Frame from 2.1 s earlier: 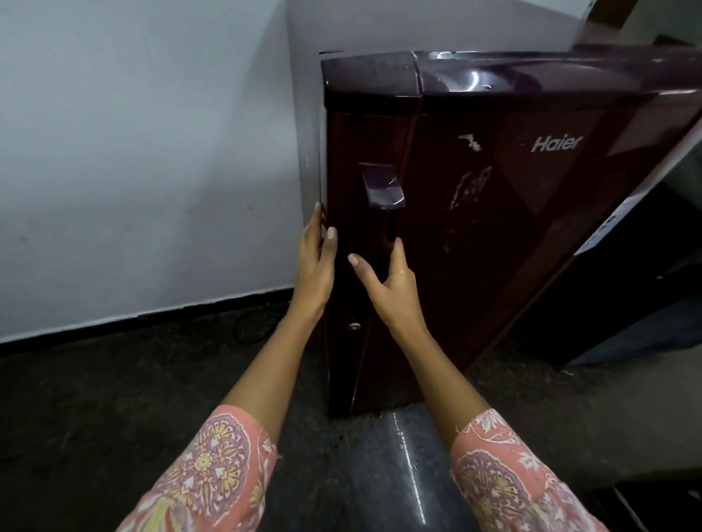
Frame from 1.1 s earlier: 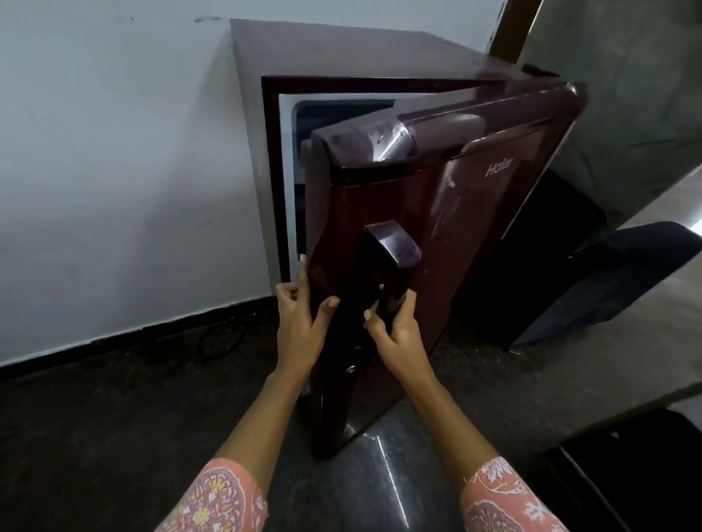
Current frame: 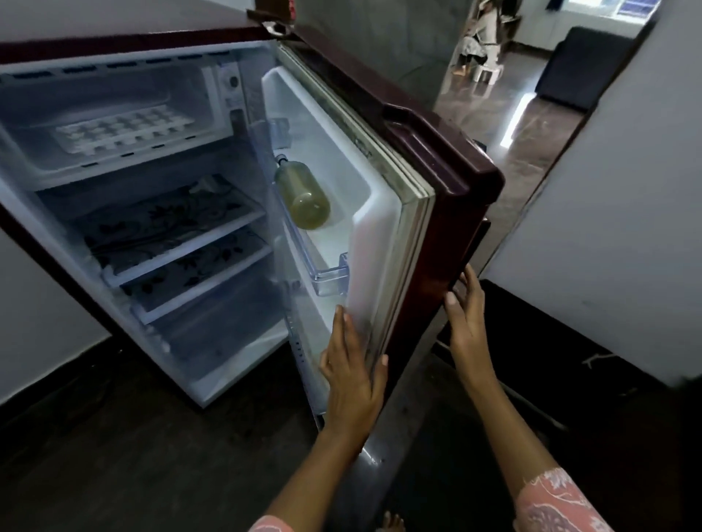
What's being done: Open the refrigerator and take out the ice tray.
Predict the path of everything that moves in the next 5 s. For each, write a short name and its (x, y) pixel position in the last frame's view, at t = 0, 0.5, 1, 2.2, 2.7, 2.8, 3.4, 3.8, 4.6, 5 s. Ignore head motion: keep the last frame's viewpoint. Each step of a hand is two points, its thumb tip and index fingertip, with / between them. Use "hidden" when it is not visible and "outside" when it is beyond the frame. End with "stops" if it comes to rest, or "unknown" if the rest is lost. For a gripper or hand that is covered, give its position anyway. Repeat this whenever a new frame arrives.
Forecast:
maroon refrigerator door: (351, 241) (388, 230) (403, 226) stops
white ice tray: (123, 129) (123, 129) (123, 129) (123, 129) (123, 129) (123, 129) (123, 129) (131, 136) (154, 158) (192, 212)
left hand: (384, 352)/(345, 308) (445, 331)/(430, 279) (461, 328)/(451, 274) (283, 303)/(259, 283) (201, 241)/(175, 228) (193, 228)/(168, 217) (126, 136)/(51, 116) (113, 140)/(50, 128) (128, 168)/(73, 151) (166, 230)/(112, 214)
right hand: (447, 291)/(463, 262) (466, 302)/(514, 259) (495, 282)/(533, 240) (306, 289)/(298, 266) (229, 222)/(222, 207) (219, 210)/(212, 194) (149, 137)/(163, 105) (161, 115)/(180, 100) (193, 137)/(201, 120) (237, 193)/(242, 175)

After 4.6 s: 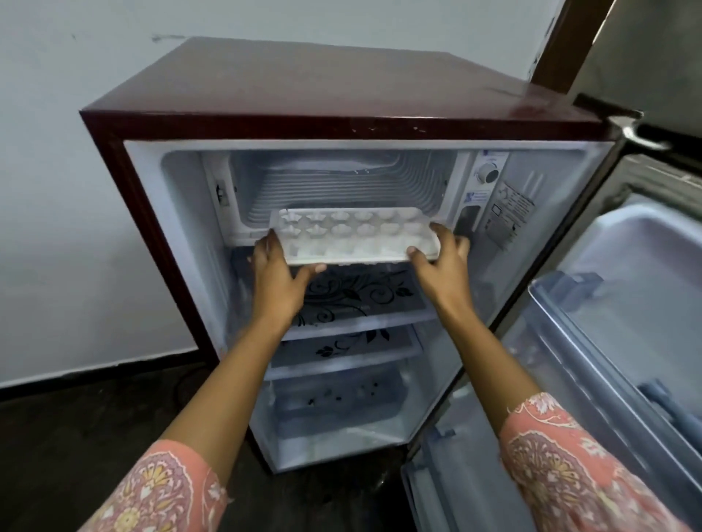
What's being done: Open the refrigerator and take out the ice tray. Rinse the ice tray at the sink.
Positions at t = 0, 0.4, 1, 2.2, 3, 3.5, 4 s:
white ice tray: (353, 235) (364, 324) (446, 520) outside hidden hidden hidden
left hand: (321, 259)/(278, 222) (325, 379)/(277, 323) outside unknown
right hand: (412, 243)/(431, 221) (446, 365)/(463, 331) outside unknown

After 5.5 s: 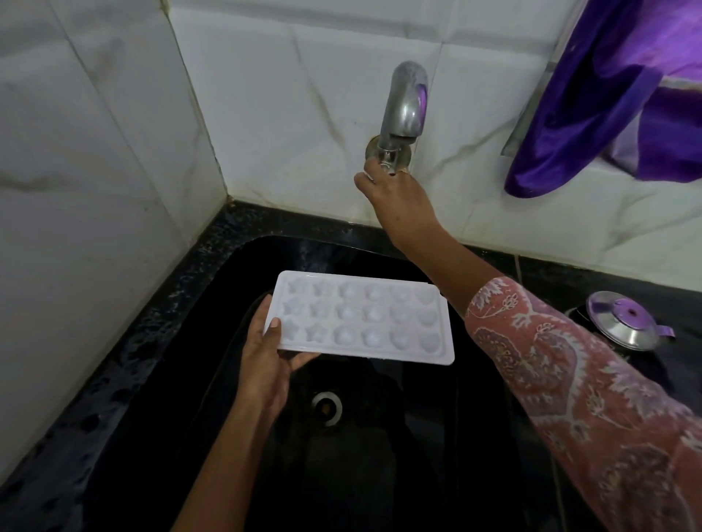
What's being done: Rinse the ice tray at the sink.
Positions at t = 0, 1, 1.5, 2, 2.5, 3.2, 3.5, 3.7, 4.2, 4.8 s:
white ice tray: (360, 317) (333, 309) (378, 312) (406, 293) (363, 288) (360, 297) (363, 314) (361, 310) (378, 290) (334, 308)
left hand: (280, 315)/(275, 292) (253, 316)/(246, 293) (305, 313)/(298, 292) (332, 296)/(328, 274) (292, 296)/(290, 276) (284, 295)/(293, 287) (284, 293)/(302, 298) (287, 299)/(302, 294) (305, 297)/(322, 293) (252, 308)/(275, 312)
right hand: (393, 199)/(366, 167) (392, 199)/(364, 170) (383, 289)/(404, 260) (338, 286)/(352, 249) (404, 299)/(415, 265) (413, 312)/(394, 300) (402, 273)/(392, 266) (400, 246)/(391, 243) (309, 308)/(315, 272) (399, 279)/(412, 249)

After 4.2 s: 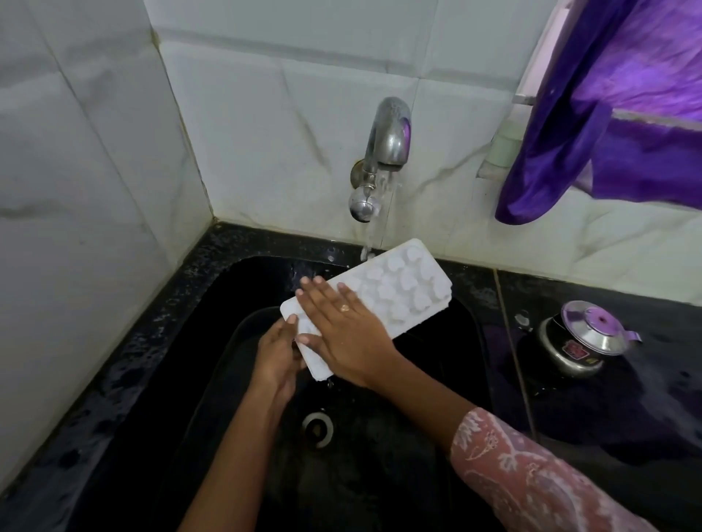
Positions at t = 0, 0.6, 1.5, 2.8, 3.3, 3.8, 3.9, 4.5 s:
white ice tray: (367, 307) (324, 327) (309, 348) (418, 319) (338, 310) (298, 302) (304, 301) (392, 297)
left hand: (296, 316)/(312, 312) (242, 330)/(264, 333) (228, 369)/(233, 340) (344, 320)/(343, 288) (263, 315)/(267, 286) (222, 318)/(237, 289) (230, 315)/(247, 289) (321, 302)/(338, 282)
right hand: (301, 328)/(305, 291) (387, 296)/(398, 266) (396, 352)/(390, 340) (499, 336)/(495, 316) (425, 322)/(415, 307) (389, 311)/(375, 296) (395, 309)/(380, 293) (477, 313)/(467, 298)

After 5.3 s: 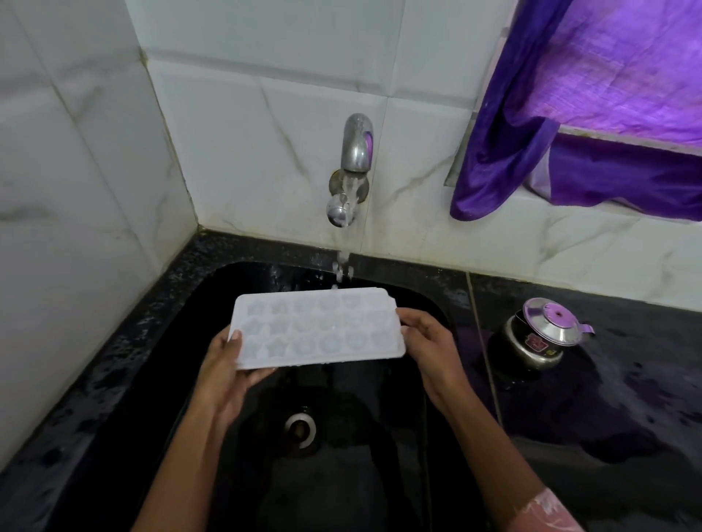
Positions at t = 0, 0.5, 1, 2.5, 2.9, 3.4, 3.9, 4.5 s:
white ice tray: (316, 327) (275, 325) (292, 325) (322, 348) stops
left hand: (238, 329)/(247, 320) (190, 328)/(202, 319) (209, 325)/(216, 317) (232, 328)/(253, 324) (224, 325)/(247, 320) stops
right hand: (399, 330)/(390, 315) (354, 249)/(354, 204) (334, 217)/(330, 207) (394, 327)/(393, 310) (370, 327)/(375, 317) (372, 322)/(376, 315) (371, 324)/(372, 316) (370, 322)/(357, 310)

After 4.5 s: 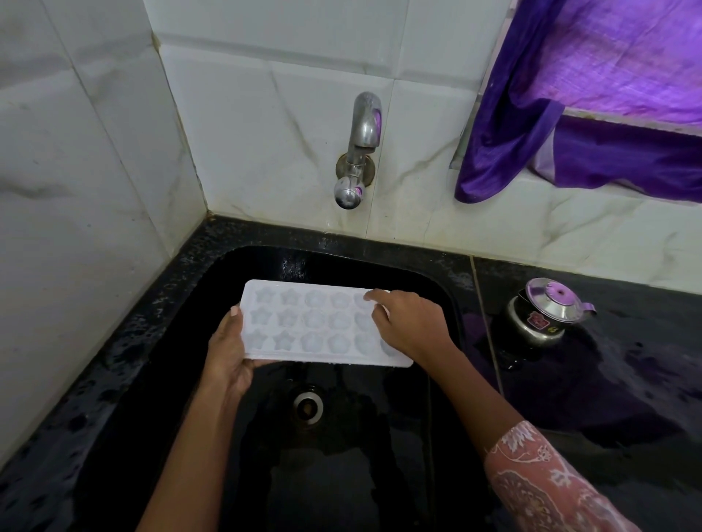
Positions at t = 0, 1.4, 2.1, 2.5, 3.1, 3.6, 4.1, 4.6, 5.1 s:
left hand: (237, 302)/(258, 299) (233, 304)/(253, 300) (238, 301)/(257, 299) (243, 302)/(263, 299) (242, 301)/(261, 298) (247, 301)/(265, 299) (249, 303)/(267, 301) (252, 305)/(272, 304) (254, 303)/(274, 303)
right hand: (377, 300)/(365, 289) (367, 294)/(360, 307) (349, 295)/(333, 293) (353, 292)/(342, 296) (352, 289)/(338, 286) (333, 296)/(314, 292) (331, 298)/(319, 293) (322, 287)/(310, 283) (310, 296)/(297, 291)

